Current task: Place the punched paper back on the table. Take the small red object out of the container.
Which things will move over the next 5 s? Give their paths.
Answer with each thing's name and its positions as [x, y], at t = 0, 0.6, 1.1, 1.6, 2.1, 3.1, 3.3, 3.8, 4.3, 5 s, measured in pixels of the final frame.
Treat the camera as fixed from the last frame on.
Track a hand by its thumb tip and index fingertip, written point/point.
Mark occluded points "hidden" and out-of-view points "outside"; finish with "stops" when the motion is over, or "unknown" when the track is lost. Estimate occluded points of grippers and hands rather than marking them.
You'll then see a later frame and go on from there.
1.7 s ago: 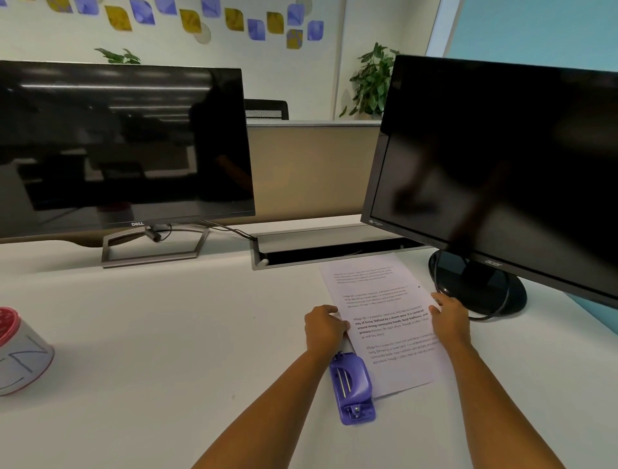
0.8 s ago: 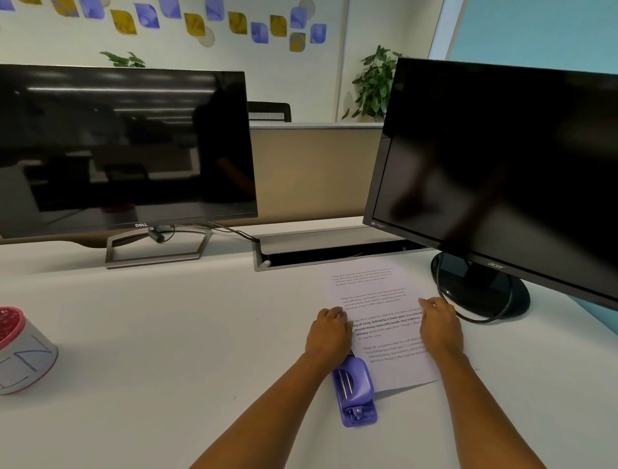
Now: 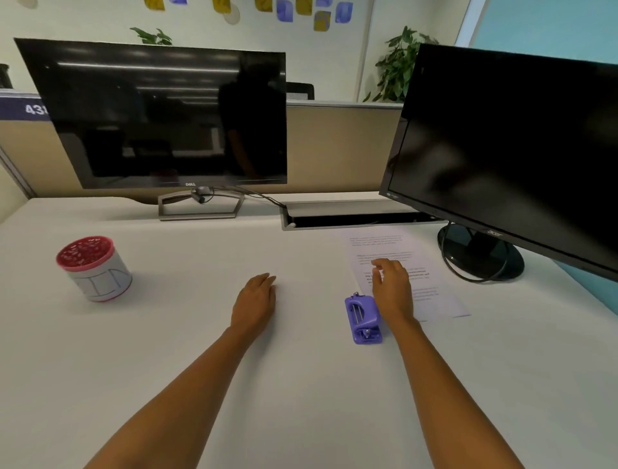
left hand: [269, 287]/[271, 274] [225, 337]/[227, 317] [221, 355]/[225, 334] [222, 356]/[229, 336] [226, 353]/[233, 335] [230, 347]/[240, 331] [245, 342]/[253, 342] [250, 332]/[254, 335] [234, 309]/[235, 313] [209, 293]/[211, 295]
right hand: [378, 267]/[375, 260] [311, 333]/[306, 320] [310, 348]/[305, 347] [304, 340]/[302, 337] [303, 338]/[304, 330] [305, 341]/[304, 339] [293, 340]/[287, 355] [255, 326]/[252, 326] [272, 315]/[276, 311] [278, 319]/[274, 322]

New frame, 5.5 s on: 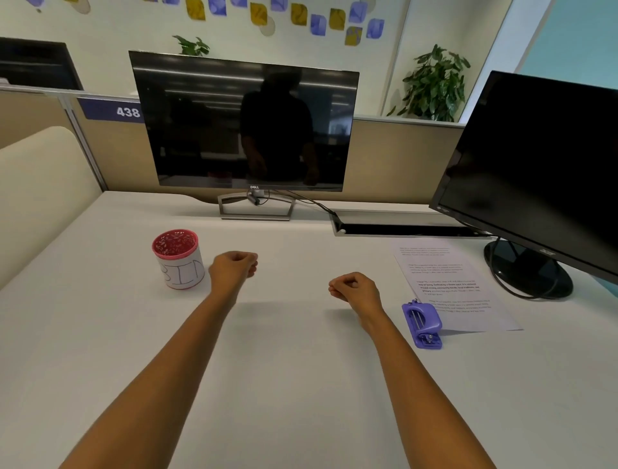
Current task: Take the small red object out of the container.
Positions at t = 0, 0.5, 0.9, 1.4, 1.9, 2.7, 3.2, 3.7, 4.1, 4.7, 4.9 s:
left hand: [254, 255]/[252, 256] [178, 230]/[168, 233] [171, 239]/[162, 242] [204, 230]/[204, 226] [244, 285]/[244, 275] [246, 285]/[247, 273] [250, 266]/[258, 271] [194, 240]/[192, 243] [175, 237]/[166, 237] stops
right hand: [332, 282]/[336, 281] [241, 224]/[241, 223] [192, 229]/[191, 229] [252, 221]/[252, 224] [350, 273]/[352, 263] [346, 277]/[346, 265] [257, 260]/[254, 262] [220, 276]/[219, 275] [207, 295]/[210, 292] [206, 292]/[208, 287] [210, 290]/[208, 291]

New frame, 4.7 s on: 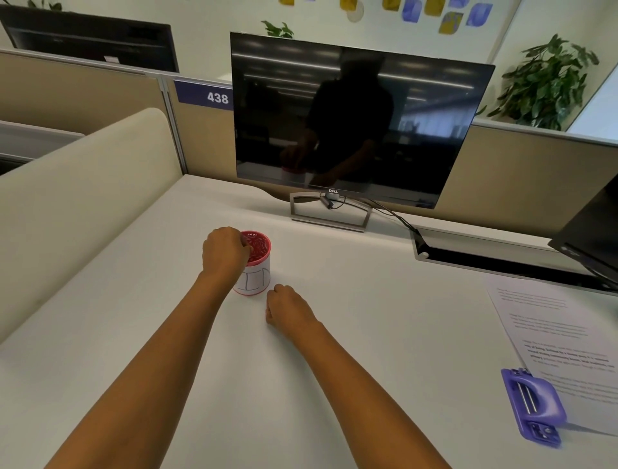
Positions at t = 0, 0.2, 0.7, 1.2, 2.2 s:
right hand: [270, 303]/[272, 296] [275, 303]/[272, 303] [290, 297]/[291, 293] [272, 304]/[272, 303] [273, 227]/[275, 223]

